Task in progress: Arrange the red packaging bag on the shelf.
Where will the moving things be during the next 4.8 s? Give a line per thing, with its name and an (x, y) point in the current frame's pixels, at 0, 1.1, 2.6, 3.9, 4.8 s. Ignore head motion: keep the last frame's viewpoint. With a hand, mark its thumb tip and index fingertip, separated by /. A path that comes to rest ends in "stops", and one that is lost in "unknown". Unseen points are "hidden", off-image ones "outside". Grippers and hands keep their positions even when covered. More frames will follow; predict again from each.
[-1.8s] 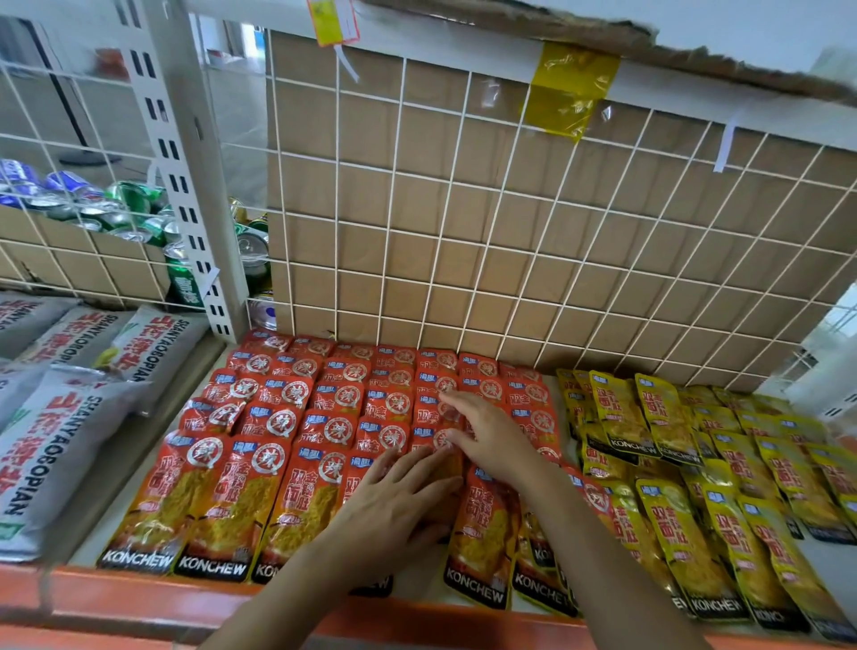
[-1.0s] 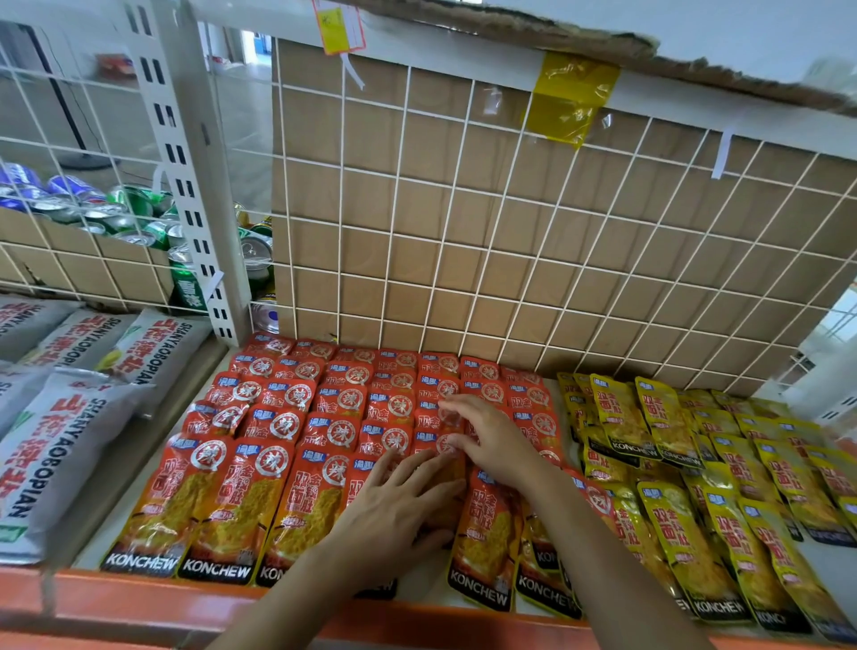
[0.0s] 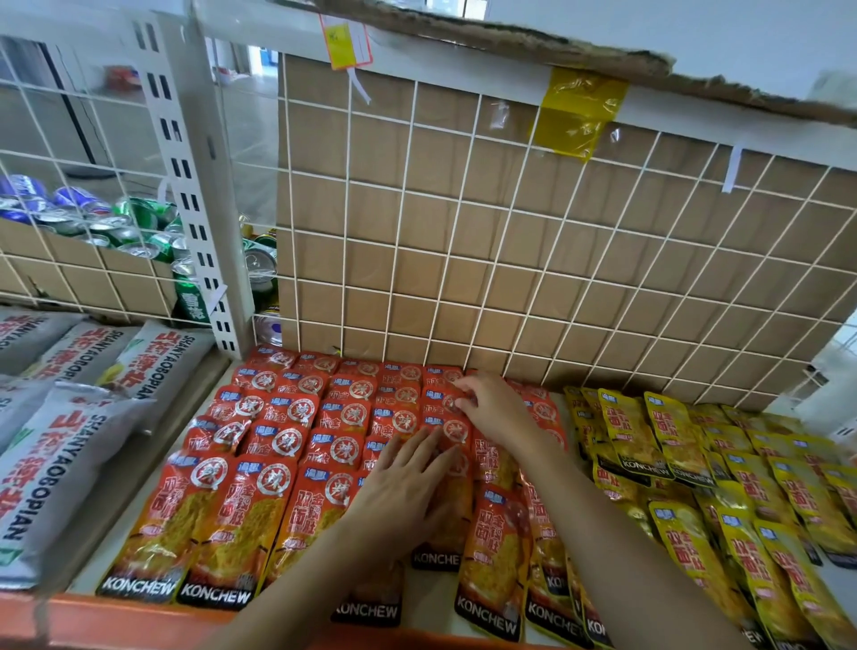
red KONCHEW snack bag: (622, 561) (622, 561) (622, 561) (612, 549) (441, 556)
left hand: (461, 499)/(463, 432) (468, 495)/(465, 428) (459, 524)/(447, 497) (455, 520)/(467, 473) (431, 530)/(419, 461)
right hand: (454, 395)/(453, 381) (453, 385)/(451, 391) (567, 508)/(605, 476) (587, 454)/(594, 459) (471, 504)/(472, 463)

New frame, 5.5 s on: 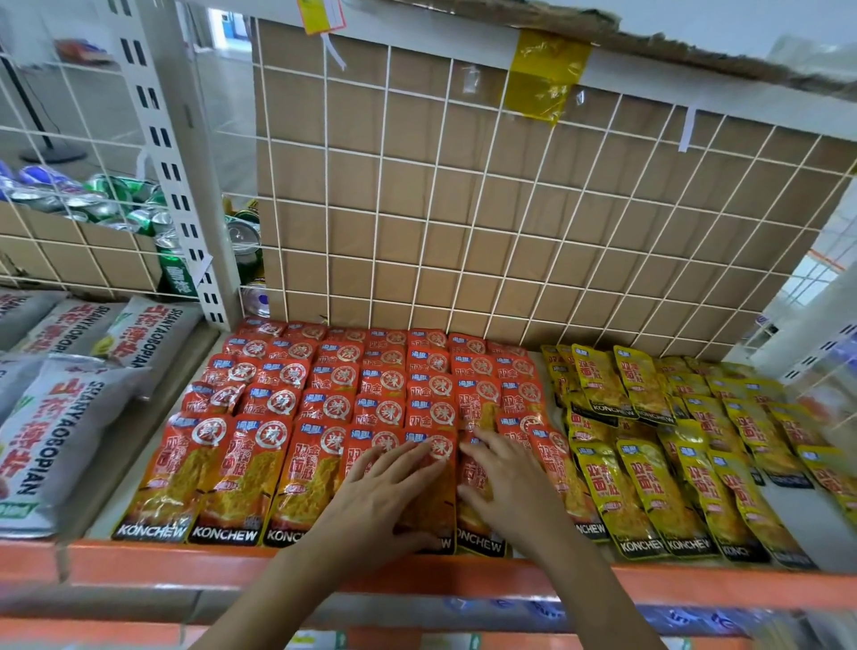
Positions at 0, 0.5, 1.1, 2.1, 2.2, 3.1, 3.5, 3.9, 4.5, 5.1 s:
red KONCHEW snack bag: (477, 501) (481, 493) (507, 475) (500, 489) (500, 489) (500, 489) (500, 489) (500, 489) (490, 483) (485, 459)
left hand: (445, 529)/(439, 465) (448, 538)/(445, 464) (443, 508)/(442, 472) (441, 520)/(439, 454) (442, 525)/(441, 454) (440, 505)/(449, 441) (472, 443)/(477, 396) (526, 491)/(499, 400) (499, 454)/(500, 417) (492, 416)/(489, 389)
right hand: (452, 474)/(455, 427) (449, 501)/(460, 418) (504, 409)/(488, 398) (433, 430)/(433, 389) (433, 430)/(433, 390) (474, 405)/(478, 379) (526, 416)/(523, 393) (523, 417)/(518, 394) (519, 419)/(516, 391) (528, 412)/(525, 409)

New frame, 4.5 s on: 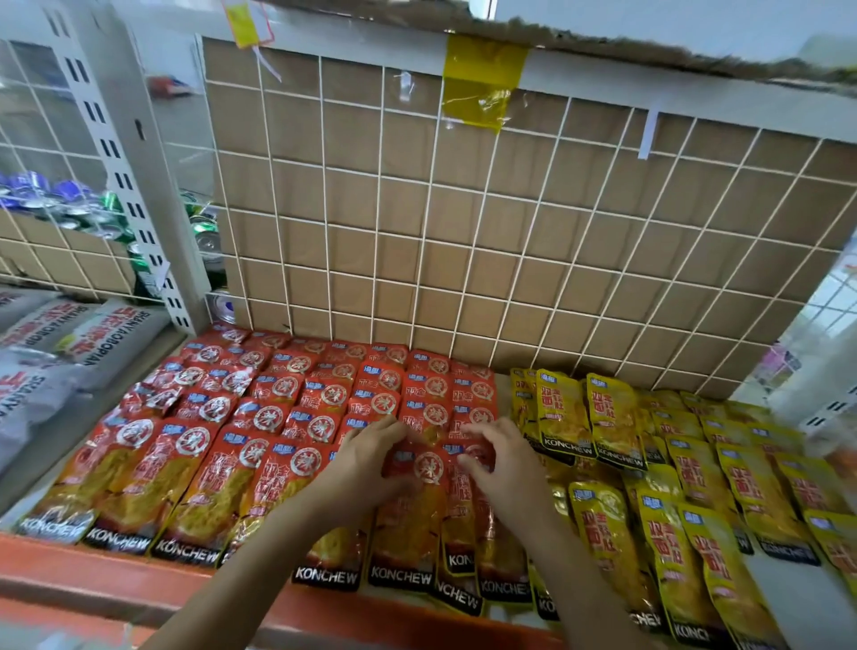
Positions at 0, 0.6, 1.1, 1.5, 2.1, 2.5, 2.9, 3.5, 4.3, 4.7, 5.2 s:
red KONCHEW snack bag: (410, 516) (411, 488) (407, 489) (407, 489) (407, 489) hidden hidden hidden hidden hidden hidden
red KONCHEW snack bag: (459, 509) (459, 500) (457, 500) (454, 496) (442, 479) (400, 521) (401, 530) stops
left hand: (425, 484)/(432, 444) (426, 441)/(430, 411) (408, 539)/(437, 448) (426, 529)/(448, 450) (403, 504)/(430, 436) (373, 485)/(394, 439) (393, 545)/(413, 498) (416, 585)/(439, 515) (417, 592)/(442, 516) (418, 577)/(447, 497) (421, 575)/(447, 496)
right hand: (454, 447)/(458, 417) (470, 440)/(465, 436) (469, 436)/(462, 436) (464, 431)/(457, 432) (468, 416)/(457, 414) (416, 447)/(407, 444) (435, 448)/(430, 435) (438, 432)/(442, 419) (438, 427)/(443, 428) stops

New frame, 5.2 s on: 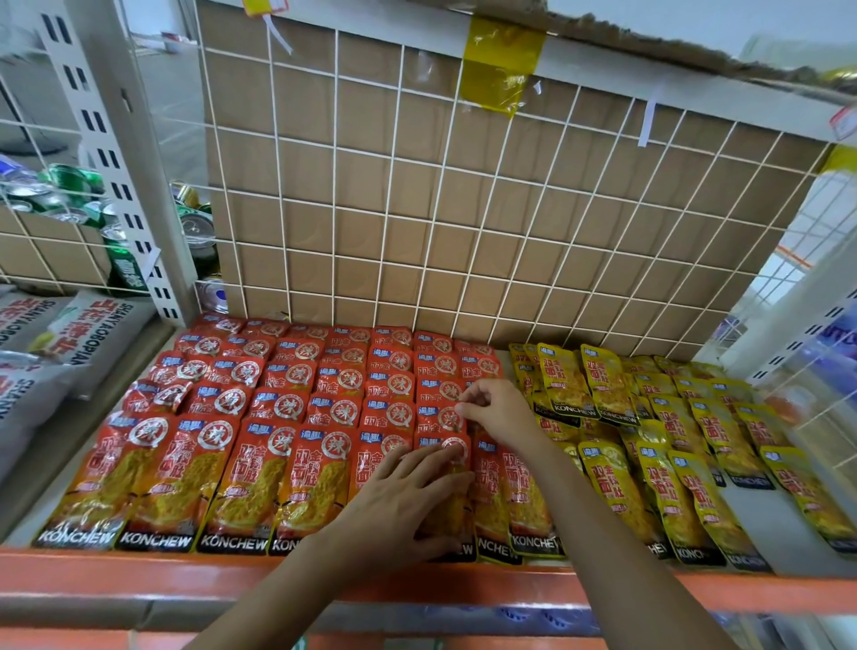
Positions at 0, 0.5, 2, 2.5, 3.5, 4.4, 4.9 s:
red KONCHEW snack bag: (490, 503) (490, 503) (490, 503) (490, 503) (490, 503) (503, 457) (497, 427)
left hand: (467, 535)/(479, 464) (462, 503)/(476, 431) (491, 478)/(480, 407) (491, 439)/(478, 390) (503, 439)/(492, 419) (491, 393)/(489, 397) (477, 375)/(479, 376)
right hand: (452, 404)/(459, 404) (453, 396)/(457, 403) (477, 359)/(478, 360) (510, 385)/(508, 381) (506, 453)/(511, 422) (512, 450)/(526, 405) (506, 450)/(520, 407)

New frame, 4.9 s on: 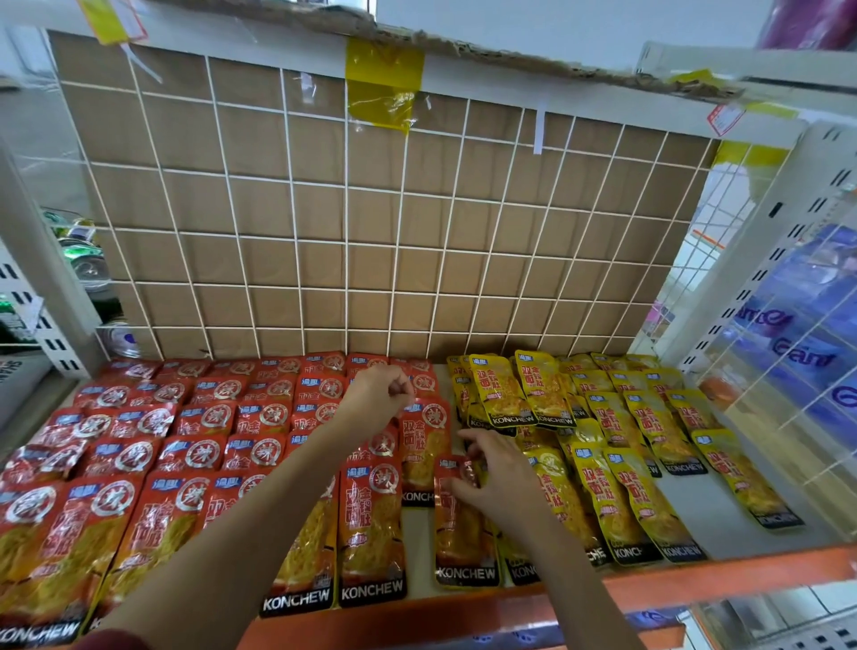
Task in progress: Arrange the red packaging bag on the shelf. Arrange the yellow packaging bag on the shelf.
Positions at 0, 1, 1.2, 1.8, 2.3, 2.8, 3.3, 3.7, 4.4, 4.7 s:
red KONCHEW snack bag: (462, 520) (434, 522) (435, 524) stops
left hand: (409, 394)/(411, 396) (412, 413)/(417, 411) (408, 415)/(414, 413) (423, 502)/(421, 451) (435, 559)/(435, 503) (435, 554)/(436, 505) (443, 525)/(440, 447) (440, 520)/(432, 454) (327, 496)/(338, 426) (329, 486)/(319, 430)
right hand: (441, 470)/(453, 423) (416, 449)/(423, 446) (415, 453)/(421, 451) (443, 445)/(443, 421) (426, 455)/(428, 413) (427, 456)/(429, 415) (420, 431)/(427, 394) (423, 435)/(427, 400) (482, 487)/(492, 453) (535, 521)/(544, 488)

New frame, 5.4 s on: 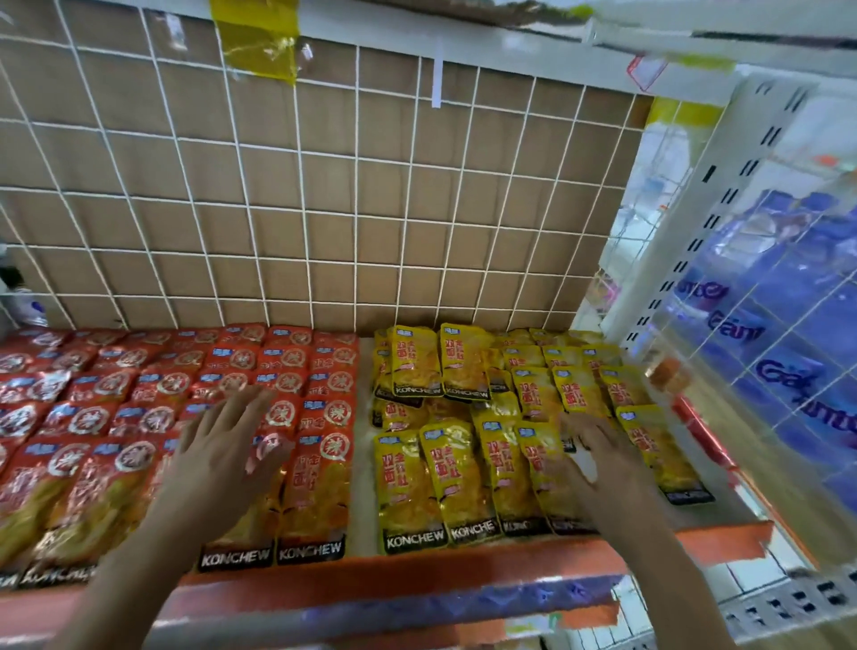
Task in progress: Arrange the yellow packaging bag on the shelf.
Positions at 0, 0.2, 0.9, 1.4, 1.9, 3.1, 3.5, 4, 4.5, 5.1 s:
yellow KONCHEW snack bag: (414, 360) (414, 360) (414, 360) (416, 363) (416, 349) (483, 359) (463, 351) (455, 354) (476, 353) (583, 410)
yellow KONCHEW snack bag: (465, 360) (465, 360) (465, 360) (460, 362) (466, 350) (506, 354) (487, 344) (476, 346) (504, 344) (617, 405)
yellow KONCHEW snack bag: hidden hidden hidden hidden hidden (414, 355) (414, 355) (418, 345) (440, 344) (579, 416)
left hand: (294, 442)/(275, 399) (341, 439)/(305, 400) (423, 366)/(395, 336) (429, 378)/(386, 326) (406, 362)/(391, 325) (457, 358)/(467, 353) (423, 369)/(401, 337) (419, 358)/(405, 323) (430, 350)/(431, 318) (596, 413)/(594, 381)
right hand: (549, 452)/(557, 426) (557, 434)/(553, 412) (478, 374)/(482, 345) (449, 364)/(486, 326) (455, 357)/(495, 315) (487, 351)/(477, 348) (463, 342)/(474, 334) (455, 344)/(466, 336) (483, 340)/(487, 333) (600, 396)/(612, 376)

